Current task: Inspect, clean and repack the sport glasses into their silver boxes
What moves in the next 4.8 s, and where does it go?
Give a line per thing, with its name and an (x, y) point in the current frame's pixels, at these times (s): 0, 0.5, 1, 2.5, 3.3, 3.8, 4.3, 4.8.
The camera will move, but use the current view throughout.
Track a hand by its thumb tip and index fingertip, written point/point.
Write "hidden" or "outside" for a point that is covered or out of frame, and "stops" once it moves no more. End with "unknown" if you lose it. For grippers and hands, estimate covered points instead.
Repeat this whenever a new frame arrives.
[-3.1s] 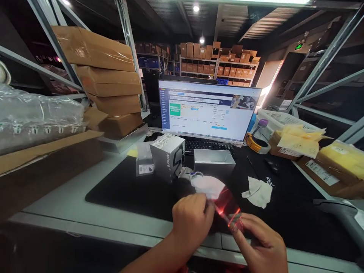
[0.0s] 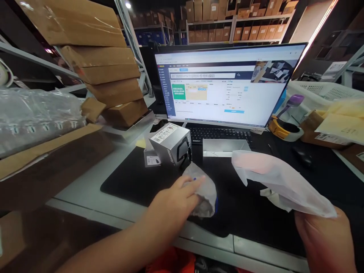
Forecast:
light grey pouch with blue drawstring: hidden hidden (246, 219) (219, 191) (212, 179) (214, 186) (220, 183) (217, 177)
left hand: (179, 201)/(198, 201) (199, 186)/(219, 172) (214, 201)/(230, 182) (179, 229)/(181, 238) (178, 218)/(180, 225) (155, 207)/(154, 219) (178, 210)/(170, 221) (174, 193)/(169, 199)

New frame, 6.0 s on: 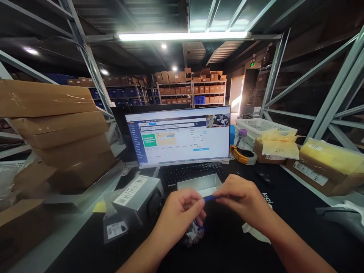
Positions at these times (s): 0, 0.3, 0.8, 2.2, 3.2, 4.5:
light grey pouch with blue drawstring: (192, 234) (193, 231) (193, 232) (192, 232) hidden (200, 229)
left hand: (208, 200)/(204, 206) (205, 201)/(202, 208) (205, 205)/(204, 210) (207, 198)/(205, 213) (208, 206)/(211, 212) (204, 197)/(206, 207)
right hand: (216, 199)/(213, 199) (212, 201)/(209, 195) (212, 204)/(213, 201) (218, 191)/(219, 194) (206, 199)/(212, 204) (203, 219)/(203, 203)

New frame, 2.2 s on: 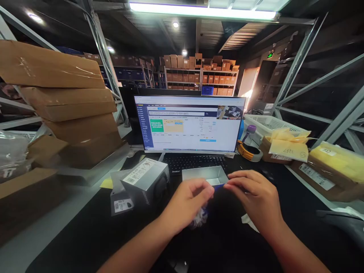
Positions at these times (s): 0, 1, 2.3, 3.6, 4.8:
light grey pouch with blue drawstring: (199, 217) hidden (208, 216) (208, 212) (210, 215)
left hand: (217, 188)/(212, 201) (215, 195)/(217, 201) (214, 187)/(213, 196) (211, 185)/(210, 192) (214, 191)/(217, 183)
right hand: (226, 182)/(228, 185) (214, 188)/(218, 194) (210, 206)/(213, 192) (226, 180)/(224, 184) (223, 189)/(221, 191)

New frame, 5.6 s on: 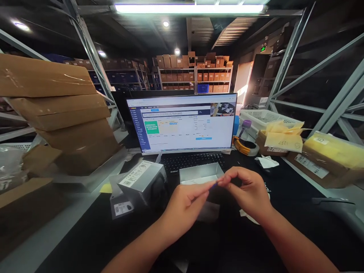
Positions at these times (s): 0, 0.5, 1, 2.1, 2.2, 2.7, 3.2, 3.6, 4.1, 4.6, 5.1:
light grey pouch with blue drawstring: (208, 212) (207, 211) (205, 211) (214, 201) (207, 201) (201, 202) (198, 172) (168, 191) (192, 236) (193, 231) (204, 236)
black zippered glasses case: hidden hidden (187, 258) (187, 258) (187, 258) (187, 258) (192, 254) (192, 248) (197, 249) (197, 245) (204, 243)
left hand: (209, 191)/(220, 182) (209, 185)/(212, 193) (208, 189)/(211, 195) (212, 198)/(213, 195) (210, 192)/(212, 189) (193, 203)/(191, 194) (163, 256)/(173, 242) (185, 261)/(194, 249) (186, 272)/(191, 265) (187, 263)/(184, 243) (178, 256)/(186, 247)
right hand: (220, 180)/(223, 186) (219, 190)/(210, 176) (226, 188)/(218, 183) (218, 186)/(208, 177) (213, 205)/(200, 181) (205, 209)/(196, 178) (188, 196)/(183, 170) (160, 222)/(167, 202) (208, 241)/(200, 225) (230, 272)/(208, 242) (240, 270)/(223, 248)

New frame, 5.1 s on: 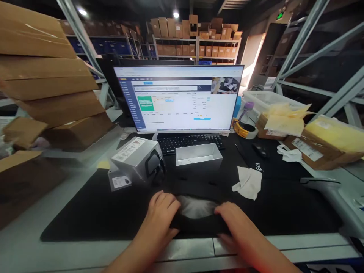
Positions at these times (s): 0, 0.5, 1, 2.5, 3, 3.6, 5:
black zippered glasses case: (197, 212) (201, 209) (197, 188) (203, 202) (217, 194) (279, 135) (194, 190)
open silver inner box tray: (198, 158) (198, 158) (198, 158) (198, 158) (198, 158) (203, 164) (195, 192)
left hand: (173, 222)/(180, 216) (188, 220)/(198, 184) (194, 226)/(177, 178) (203, 220)/(205, 185) (217, 231)/(206, 183) (187, 178)/(189, 182) (150, 174)/(121, 150)
right hand: (227, 234)/(214, 217) (215, 229)/(204, 196) (213, 206)/(211, 167) (230, 169)/(237, 179) (226, 180)/(211, 157) (288, 138)/(323, 101) (224, 191)/(215, 153)

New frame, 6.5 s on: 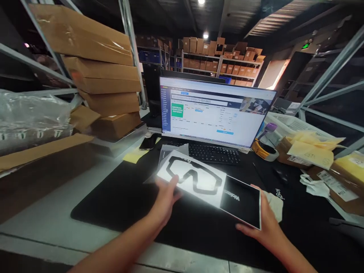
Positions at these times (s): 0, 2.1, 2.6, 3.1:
silver box sleeve with glasses print: (192, 178) (218, 180) (169, 143) (132, 146)
grey handheld barcode scanner: (349, 230) hidden (223, 198) (200, 185)
left hand: (175, 175)/(169, 175) (210, 189)/(199, 162) (172, 162)/(147, 140) (141, 159)/(118, 149)

